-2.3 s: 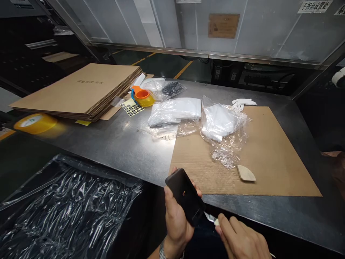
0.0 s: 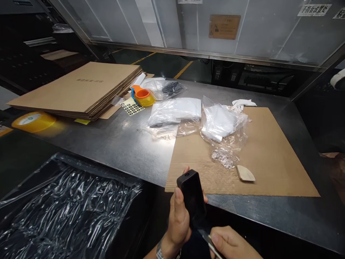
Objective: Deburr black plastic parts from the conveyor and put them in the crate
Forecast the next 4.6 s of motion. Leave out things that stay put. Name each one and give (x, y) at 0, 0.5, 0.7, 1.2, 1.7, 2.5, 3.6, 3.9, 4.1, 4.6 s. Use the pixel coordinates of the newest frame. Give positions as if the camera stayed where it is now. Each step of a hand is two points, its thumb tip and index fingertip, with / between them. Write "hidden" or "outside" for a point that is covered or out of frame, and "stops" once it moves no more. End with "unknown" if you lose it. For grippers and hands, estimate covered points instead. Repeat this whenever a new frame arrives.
black plastic housing: (192, 198) (194, 201) (191, 203) (192, 197) (192, 199) (206, 205) (210, 220) (211, 220) (210, 219) (208, 210)
metal utility knife: (212, 246) (218, 215) (220, 216) (224, 214) (217, 213) (217, 221) (237, 189) (231, 191) (237, 181) (261, 173)
left hand: (177, 185)/(187, 169) (177, 206)/(180, 178) (174, 211)/(177, 180) (176, 184)/(184, 172) (175, 189)/(181, 175) (199, 181)/(215, 195) (206, 191)/(223, 215) (206, 190)/(223, 208) (206, 190)/(223, 210) (202, 185)/(219, 200)
right hand: (212, 228)/(214, 254) (204, 208)/(208, 219) (206, 204)/(207, 216) (210, 204)/(212, 211) (205, 204)/(205, 208) (207, 224)/(216, 229) (223, 188)/(219, 191) (219, 192)/(220, 196) (230, 178)/(231, 189) (259, 176)/(261, 172)

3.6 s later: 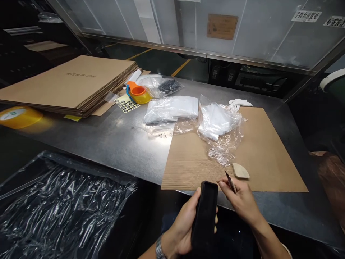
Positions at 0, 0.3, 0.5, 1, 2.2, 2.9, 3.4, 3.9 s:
black plastic housing: (205, 216) (206, 216) (206, 215) (203, 206) (203, 183) (209, 169) (212, 161) (209, 161)
metal utility knife: (232, 184) (226, 188) (233, 178) (256, 170) (257, 175) stops
left hand: (202, 187)/(218, 210) (202, 186)/(218, 203) (202, 187)/(219, 206) (198, 182)/(215, 197) (202, 166)/(199, 161) unknown
right hand: (218, 184)/(215, 188) (214, 188)/(215, 192) (225, 175)/(227, 186) (253, 173)/(255, 169) (228, 144)/(225, 147) (218, 128)/(220, 126) (222, 125)/(223, 124) (225, 123)/(225, 123)

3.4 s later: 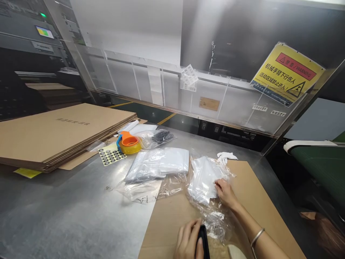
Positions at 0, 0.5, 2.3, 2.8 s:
black plastic housing: (203, 242) (200, 243) outside outside
small clear plastic bag: hidden (214, 190) (214, 241) outside
left hand: (197, 236)/(202, 219) (215, 201)/(215, 186) outside/(214, 253) outside
right hand: (213, 184)/(214, 183) (215, 182)/(216, 181) outside outside

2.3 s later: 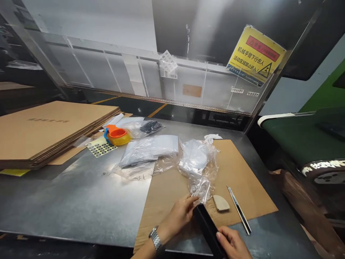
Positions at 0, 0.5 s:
small clear plastic bag: (201, 193) (200, 210)
left hand: (195, 207)/(201, 200) (201, 223)/(206, 219)
right hand: (217, 228)/(217, 244) (215, 229)/(212, 227)

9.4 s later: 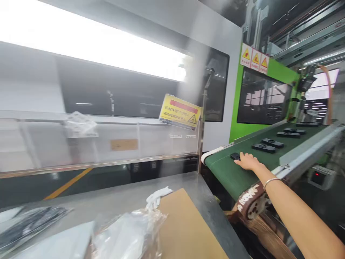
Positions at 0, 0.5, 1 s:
black plastic housing: (238, 156) outside hidden
right hand: (237, 157)/(238, 155) outside outside

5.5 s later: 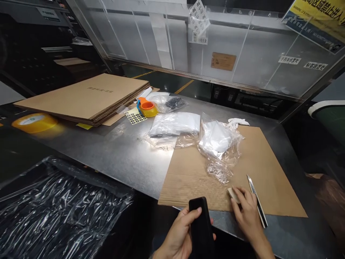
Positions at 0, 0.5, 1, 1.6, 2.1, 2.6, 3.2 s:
black plastic housing: (201, 227) (211, 235) (211, 246) (210, 242) (210, 243) (211, 243) (199, 228)
left hand: (202, 207)/(199, 209) (209, 213)/(217, 214) (210, 220)/(218, 239) (208, 213)/(219, 235) (208, 217)/(216, 222) (208, 214)/(216, 222) (198, 199)/(205, 197)
right hand: (233, 199)/(232, 188) (234, 214)/(227, 207) (219, 240)/(220, 238) (224, 234)/(217, 224) (222, 236)/(215, 230) (223, 235)/(217, 233) (249, 200)/(246, 202)

